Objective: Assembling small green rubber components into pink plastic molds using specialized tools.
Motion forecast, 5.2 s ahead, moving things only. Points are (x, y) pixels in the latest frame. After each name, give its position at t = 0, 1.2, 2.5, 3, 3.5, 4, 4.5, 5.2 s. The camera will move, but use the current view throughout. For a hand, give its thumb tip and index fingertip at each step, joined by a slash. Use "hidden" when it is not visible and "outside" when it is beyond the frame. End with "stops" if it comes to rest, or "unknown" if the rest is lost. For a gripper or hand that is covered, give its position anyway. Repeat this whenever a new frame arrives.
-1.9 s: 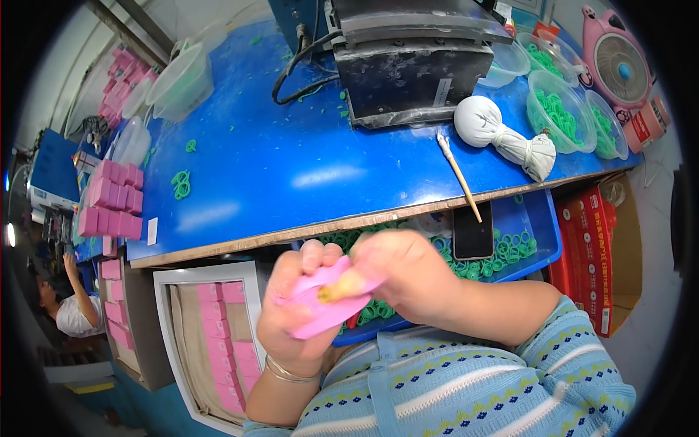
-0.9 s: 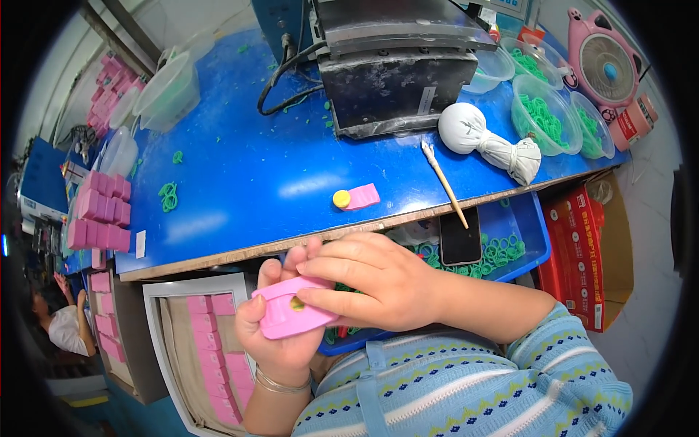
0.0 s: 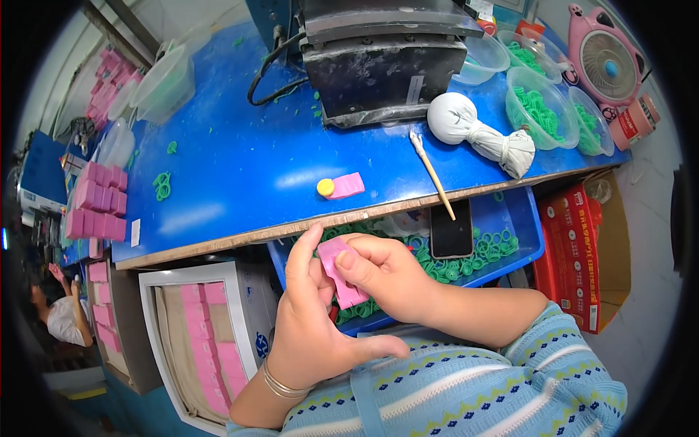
pink rubber mold: (344, 271) (340, 275) (289, 297) (292, 298) (282, 269) (251, 198) stops
green ring with stem: hidden (333, 282) (306, 299) (301, 293) (331, 275) (331, 245) (313, 279) (326, 287)
left hand: (408, 365)/(315, 227) (336, 295)/(306, 242) (235, 261)/(275, 243) (234, 263)/(285, 240) (318, 299)/(255, 225) (296, 228)/(239, 185) (332, 279)/(318, 259) (349, 297)/(332, 261)
right hand: (332, 257)/(347, 281) (380, 231)/(355, 250) (328, 298)/(304, 277) (322, 301)/(312, 270) (326, 294)/(328, 274) (344, 250)/(336, 234) (350, 272)/(342, 251) (352, 273)/(364, 282)

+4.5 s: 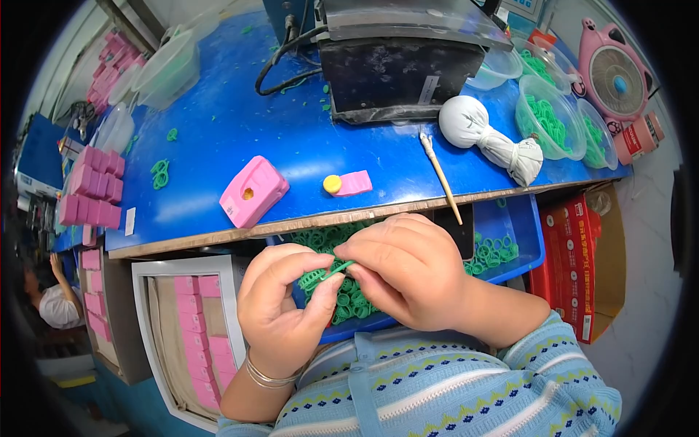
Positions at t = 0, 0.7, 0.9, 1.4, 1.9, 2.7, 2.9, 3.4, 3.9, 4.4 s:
pink rubber mold: (253, 192) (253, 192) (253, 192) (253, 192) (253, 192) (227, 221) (242, 264) (328, 292) (323, 291) (339, 309)
small pink mold insert with yellow cap: (347, 184) (347, 184) (347, 184) (347, 184) (347, 184) (347, 184) (347, 184) (349, 186) (326, 274) hidden
green ring with stem: (317, 279) (330, 287) (332, 292) (341, 294) (345, 294) (517, 60) (495, 48) hidden hidden hidden
left hand: (337, 279)/(323, 258) (352, 299)/(337, 260) (360, 304)/(342, 259) (363, 314)/(338, 268) (336, 296)/(332, 273) (238, 226)/(226, 201) (258, 252)/(242, 225) (318, 280)/(305, 257) (312, 284)/(296, 275) (331, 294)/(330, 268)
right hand: (356, 273)/(349, 251) (359, 274)/(369, 284) (360, 277)/(370, 288) (370, 278)/(381, 287) (364, 301)/(368, 290) (536, 72)/(532, 75) (513, 57)/(514, 62) (382, 198)/(389, 179) (352, 270)/(340, 252) (352, 317)/(348, 288)

